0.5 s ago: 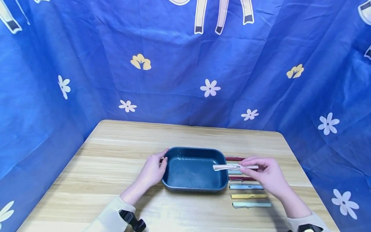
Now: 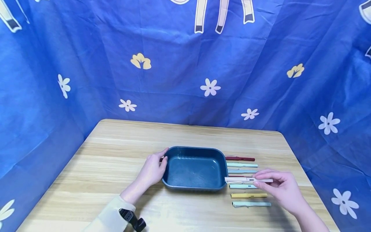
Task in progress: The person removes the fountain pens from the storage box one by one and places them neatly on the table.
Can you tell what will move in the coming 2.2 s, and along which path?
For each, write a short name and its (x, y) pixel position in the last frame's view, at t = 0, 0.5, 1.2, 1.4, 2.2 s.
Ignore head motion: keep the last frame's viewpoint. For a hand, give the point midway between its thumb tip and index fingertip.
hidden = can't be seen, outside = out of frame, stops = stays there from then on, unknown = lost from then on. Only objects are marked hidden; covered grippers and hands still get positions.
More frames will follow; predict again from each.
pale lavender fountain pen: (249, 180) (255, 195) (255, 210) (255, 213) (253, 215)
right hand: (247, 183) (253, 199) (253, 213) (253, 215) (250, 217)

